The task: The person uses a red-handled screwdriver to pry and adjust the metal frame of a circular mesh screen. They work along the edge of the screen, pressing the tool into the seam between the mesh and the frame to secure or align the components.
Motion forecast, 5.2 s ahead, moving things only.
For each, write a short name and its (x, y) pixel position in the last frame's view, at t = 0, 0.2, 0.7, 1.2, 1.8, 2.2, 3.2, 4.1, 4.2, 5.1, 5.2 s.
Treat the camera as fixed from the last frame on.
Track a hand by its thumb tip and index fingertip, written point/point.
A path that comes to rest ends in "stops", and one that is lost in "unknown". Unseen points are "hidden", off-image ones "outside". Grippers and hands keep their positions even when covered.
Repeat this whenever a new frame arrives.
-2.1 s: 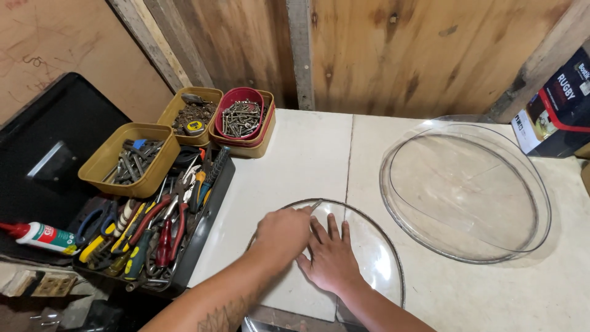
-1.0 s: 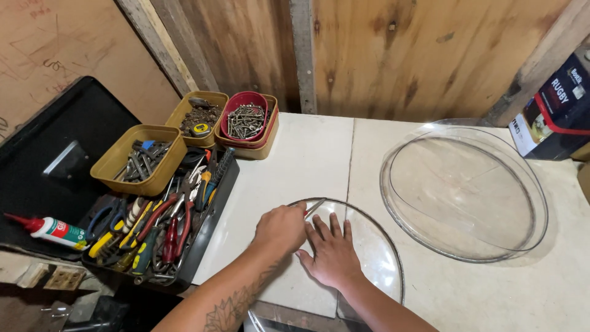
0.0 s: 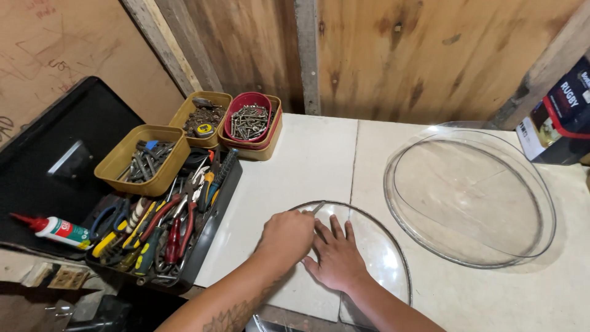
left hand: (299, 231)/(304, 230) (302, 230)/(303, 223) (311, 225)/(307, 218) (304, 232)/(307, 225) (299, 229)/(303, 226) (311, 226)/(315, 216) (307, 232)/(309, 216) (297, 234)/(295, 229) (301, 234)/(296, 228) (306, 225)/(307, 216) (304, 229)/(310, 216)

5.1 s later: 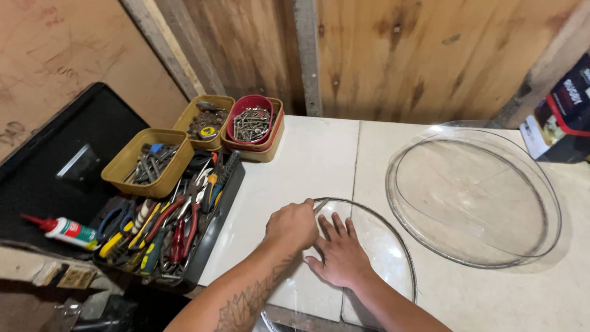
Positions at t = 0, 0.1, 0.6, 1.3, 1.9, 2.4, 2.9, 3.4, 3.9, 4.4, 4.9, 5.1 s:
left hand: (307, 224)/(308, 215) (305, 228)/(311, 216) (304, 228)/(309, 214) (303, 231)/(296, 219) (303, 226)/(309, 220) (309, 229)/(313, 223) (305, 224)/(305, 220) stops

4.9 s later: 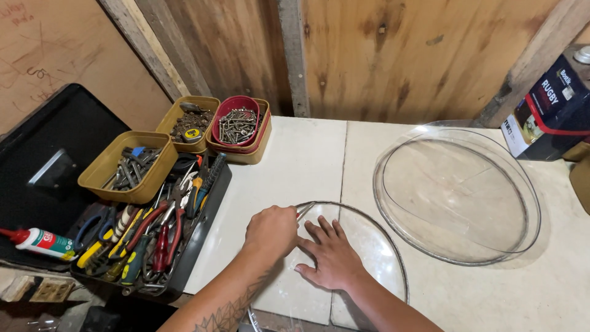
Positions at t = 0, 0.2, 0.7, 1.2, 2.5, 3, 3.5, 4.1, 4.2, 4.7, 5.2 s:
red-handled screwdriver: (299, 215) (299, 216) (298, 215) (301, 213) (302, 215) (306, 210) (310, 208) (307, 212) (309, 210) (311, 206) (302, 211)
left hand: (291, 230)/(288, 224) (294, 227)/(289, 225) (294, 233)/(289, 225) (288, 232)/(292, 226) (291, 233)/(295, 220) (302, 224)/(297, 217) (299, 226)/(304, 217) (293, 228)/(300, 217) (295, 229)/(301, 221) (299, 221)/(302, 213) (295, 221)/(296, 216)

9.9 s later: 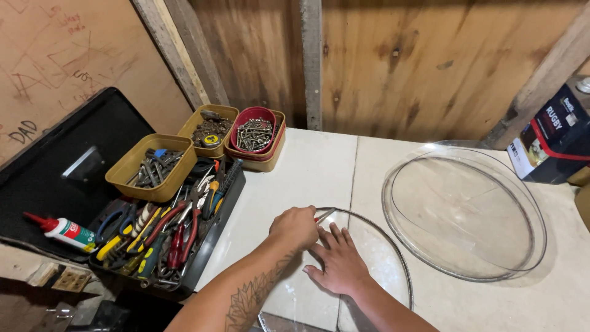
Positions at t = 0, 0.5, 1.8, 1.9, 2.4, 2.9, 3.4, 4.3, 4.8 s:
red-handled screwdriver: (317, 219) (314, 218) (245, 212) (243, 213) (263, 208) (277, 215) (290, 213) (296, 217) (308, 234)
left hand: (308, 231)/(310, 225) (313, 220)/(304, 220) (250, 188)/(246, 187) (248, 191)/(242, 192) (260, 203)/(249, 210) (270, 208)/(255, 220) (287, 219)/(291, 233) (295, 233)/(294, 237) (300, 251)/(305, 236)
right hand: (304, 267)/(306, 241) (304, 270)/(305, 243) (453, 270)/(449, 294) (454, 268)/(451, 290) (448, 271)/(449, 296) (448, 268)/(449, 294) (446, 268)/(449, 294) (431, 275)/(438, 303) (336, 246)/(341, 228)

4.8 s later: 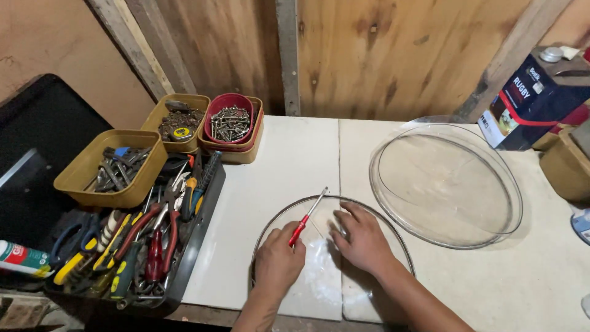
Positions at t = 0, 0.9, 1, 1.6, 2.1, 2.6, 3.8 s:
red-handled screwdriver: (303, 222) (304, 216) (307, 214) (311, 212) (312, 208) (314, 207) (317, 202)
left hand: (297, 241)/(301, 224) (294, 230)/(294, 226) (298, 225)/(297, 221) (301, 222)/(307, 208) (307, 217)/(308, 212) (299, 222)/(306, 211) (308, 212)/(311, 214)
right hand: (333, 232)/(336, 212) (329, 232)/(333, 212) (328, 233)/(332, 213) (331, 234)/(328, 218) (331, 233)/(328, 216) (331, 233)/(327, 218) (331, 233)/(324, 222)

